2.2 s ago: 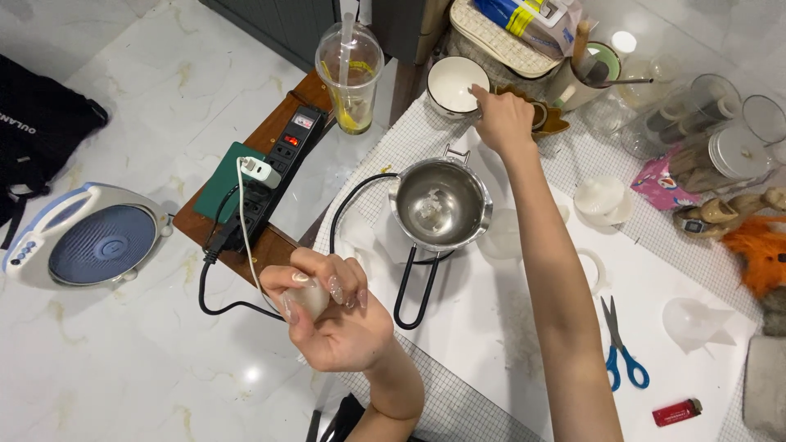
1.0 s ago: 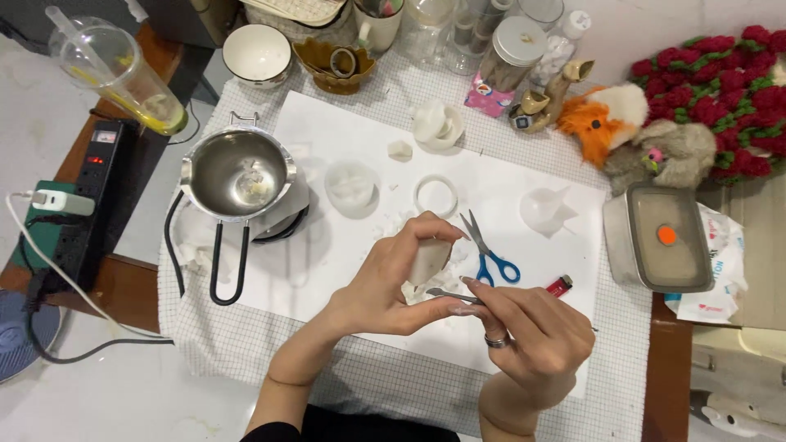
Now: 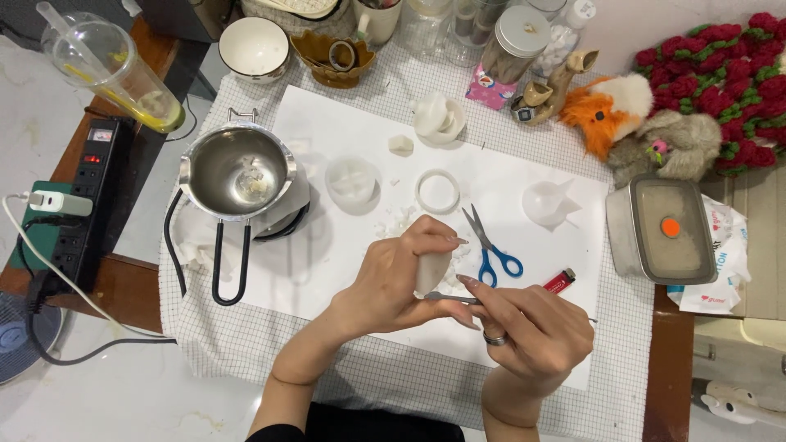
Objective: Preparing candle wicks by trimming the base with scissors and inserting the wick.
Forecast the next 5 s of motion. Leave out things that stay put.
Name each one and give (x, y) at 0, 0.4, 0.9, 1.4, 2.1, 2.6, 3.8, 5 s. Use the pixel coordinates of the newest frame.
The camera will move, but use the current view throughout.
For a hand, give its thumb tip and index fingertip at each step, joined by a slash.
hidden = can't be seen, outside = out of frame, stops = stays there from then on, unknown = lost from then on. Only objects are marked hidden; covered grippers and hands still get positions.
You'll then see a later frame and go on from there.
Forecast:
white wax chunk: (432, 269) (435, 268) (437, 275) (436, 279) (436, 282) (438, 284) (429, 295) (425, 288)
thin metal carving tool: (489, 303) (486, 306) (485, 303) (485, 304) (483, 301) (486, 301) (485, 300) (485, 286)
left hand: (472, 322)/(448, 242) (473, 328)/(451, 240) (470, 321)/(453, 248) (470, 323)/(453, 252) (471, 319)/(459, 257) (471, 318)/(457, 257) (463, 309)/(455, 269) (471, 276)/(458, 270)
right hand: (485, 291)/(470, 282) (484, 286)/(469, 285) (503, 287)/(471, 286) (507, 294)/(473, 284) (507, 292)/(475, 282) (506, 292)/(475, 281) (501, 291)/(474, 282) (470, 277)/(472, 269)

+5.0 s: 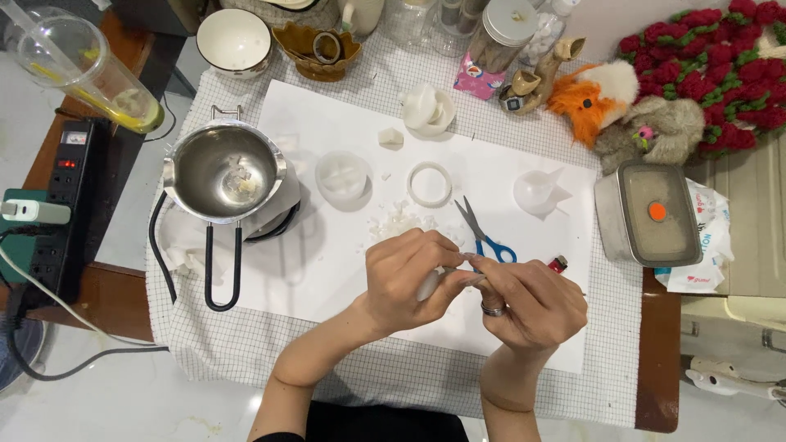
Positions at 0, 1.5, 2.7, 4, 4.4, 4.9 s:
white wax chunk: (429, 284) outside (457, 225) (447, 250) stops
thin metal carving tool: (489, 279) (580, 243) (540, 264) (504, 274) (507, 279) (509, 279)
left hand: (475, 270)/(461, 264) outside (466, 251)/(477, 195) (486, 278)/(476, 223) (487, 283)/(476, 223) (488, 280)/(479, 230)
right hand: (474, 270)/(475, 262) (568, 227)/(564, 222) (533, 262)/(531, 251) (500, 271)/(499, 256) stops

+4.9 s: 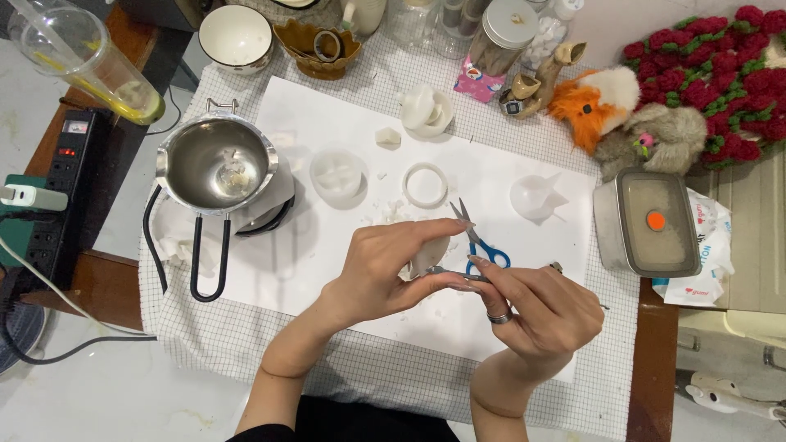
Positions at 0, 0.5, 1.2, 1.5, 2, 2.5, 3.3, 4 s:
white wax chunk: (430, 254) (432, 253) (430, 263) (429, 263) (428, 268) (429, 283) (431, 267) (430, 268)
left hand: (467, 281)/(460, 231) (468, 284)/(460, 227) (468, 283)/(464, 241) (470, 277)/(465, 238) (469, 276)/(463, 242) (474, 277)/(470, 259) (467, 281)/(465, 243) (461, 274)/(462, 255)

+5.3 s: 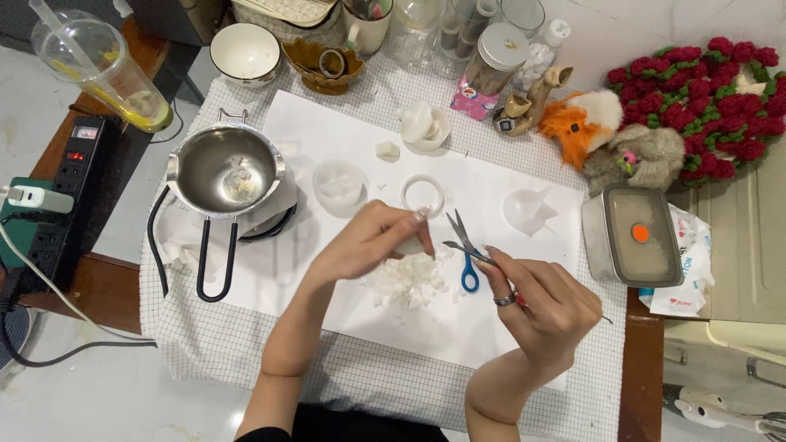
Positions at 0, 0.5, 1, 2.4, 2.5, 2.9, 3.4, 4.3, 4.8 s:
white wax chunk: (409, 244) (303, 88) outside (253, 21) (263, 15) (341, 26) (427, 205) (423, 240) (446, 241)
thin metal carving tool: (504, 268) (621, 270) (615, 249) (578, 264) (567, 264) (558, 271) (530, 269) (494, 283) (497, 278)
left hand: (417, 212)/(429, 252) outside outside (220, 20)/outside (216, 19)/outside (318, 26)/outside (379, 175)/(429, 183) (418, 252)/(445, 208) (482, 285)/(466, 196)
right hand: (487, 259)/(496, 253) (615, 261)/(618, 251) (611, 251)/(622, 243) (572, 254)/(580, 255) (562, 256)/(570, 254) (553, 265)/(557, 261) (522, 267)/(528, 255) (488, 280)/(492, 269) (493, 276)/(496, 264)

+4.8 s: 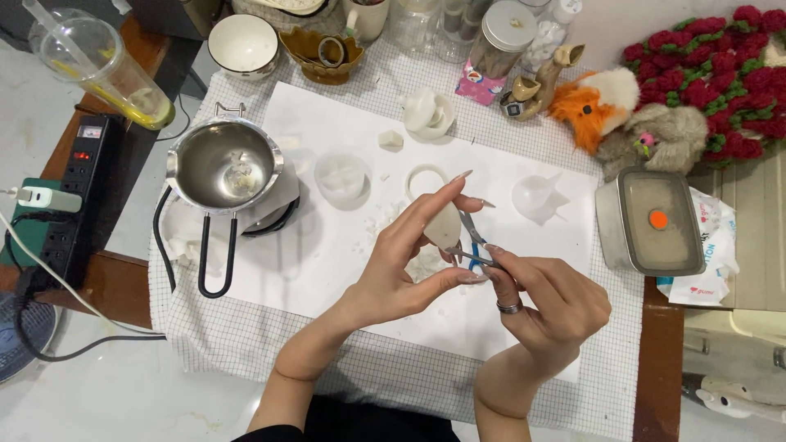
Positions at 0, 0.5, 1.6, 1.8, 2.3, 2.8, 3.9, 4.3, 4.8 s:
white wax chunk: (442, 227) (448, 238) (435, 243) (436, 245) (438, 251) (439, 252) (436, 258) stops
thin metal carving tool: (497, 265) (489, 272) (491, 281) (490, 281) (493, 286) (495, 286) stops
left hand: (480, 272)/(462, 180) (465, 262)/(469, 201) (471, 284)/(468, 205) (469, 276)/(467, 208) (470, 280)/(472, 218) (473, 280)/(471, 224) (469, 286)/(458, 238) (473, 288)/(462, 239) (475, 289)/(465, 244)
right hand: (494, 262)/(497, 250) (483, 271)/(483, 252) (485, 276)/(481, 264) (479, 277)/(480, 264) (483, 281)/(484, 264) (485, 281)/(489, 266) (496, 287)/(489, 272) (505, 283)/(494, 272) (503, 285)/(493, 271)

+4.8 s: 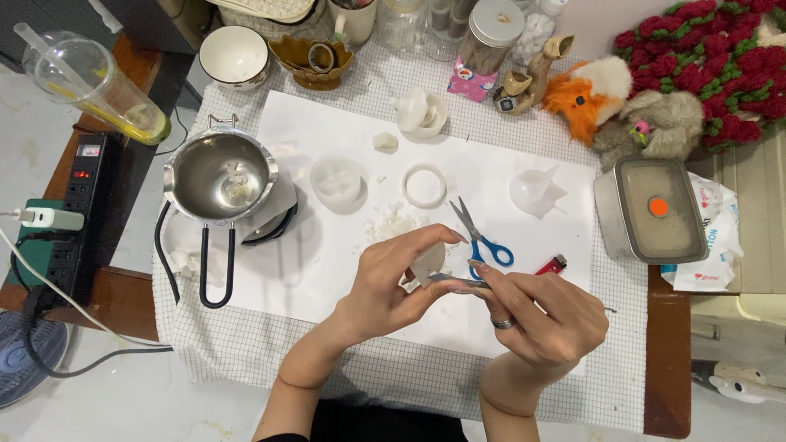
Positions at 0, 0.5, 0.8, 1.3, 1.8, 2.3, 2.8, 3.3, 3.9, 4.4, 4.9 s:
white wax chunk: (427, 263) (425, 265) (425, 269) (424, 272) (423, 273) (421, 276) (419, 279) (417, 281) (413, 286) (412, 287) (408, 283)
left hand: (465, 286)/(453, 242) (464, 285)/(456, 245) (466, 285)/(456, 247) (466, 285)/(455, 252) (462, 285)/(454, 253) (463, 285)/(451, 256) (466, 286)/(449, 259) (465, 286)/(448, 263) (464, 286)/(445, 272) (462, 281)/(442, 275) (458, 272)/(438, 268)
right hand: (493, 281)/(483, 268) (491, 280)/(482, 267) (498, 274)/(482, 269) (494, 277)/(483, 269) (497, 279)/(482, 269) (486, 288)/(481, 268) (486, 284)/(482, 268) (489, 278)/(481, 270) (492, 278)/(480, 269) (489, 277)/(480, 267) (476, 276)/(474, 258)

